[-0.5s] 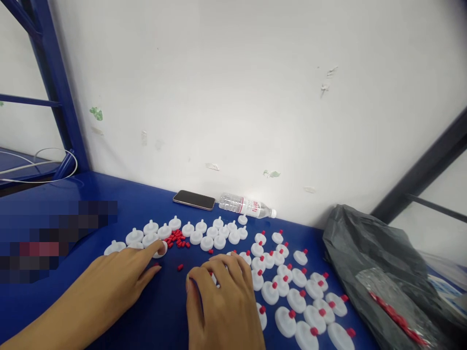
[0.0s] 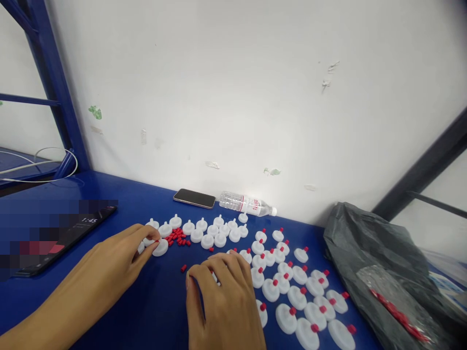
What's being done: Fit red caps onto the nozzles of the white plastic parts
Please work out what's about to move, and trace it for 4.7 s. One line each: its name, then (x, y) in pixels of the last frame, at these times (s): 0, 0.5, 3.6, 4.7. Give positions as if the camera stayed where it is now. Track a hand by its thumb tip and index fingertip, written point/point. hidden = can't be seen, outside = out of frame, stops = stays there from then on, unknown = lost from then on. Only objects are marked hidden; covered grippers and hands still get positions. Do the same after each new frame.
white plastic nozzle part: (160, 248) (162, 258) hidden hidden
white plastic nozzle part: hidden hidden (138, 255) (206, 272)
left hand: (157, 241)/(157, 246) (162, 247)/(158, 257) (138, 242)/(136, 253) (177, 256)/(182, 258)
right hand: (199, 276)/(185, 284) (193, 279)/(181, 277) (203, 290)/(191, 280) (202, 273)/(201, 255)

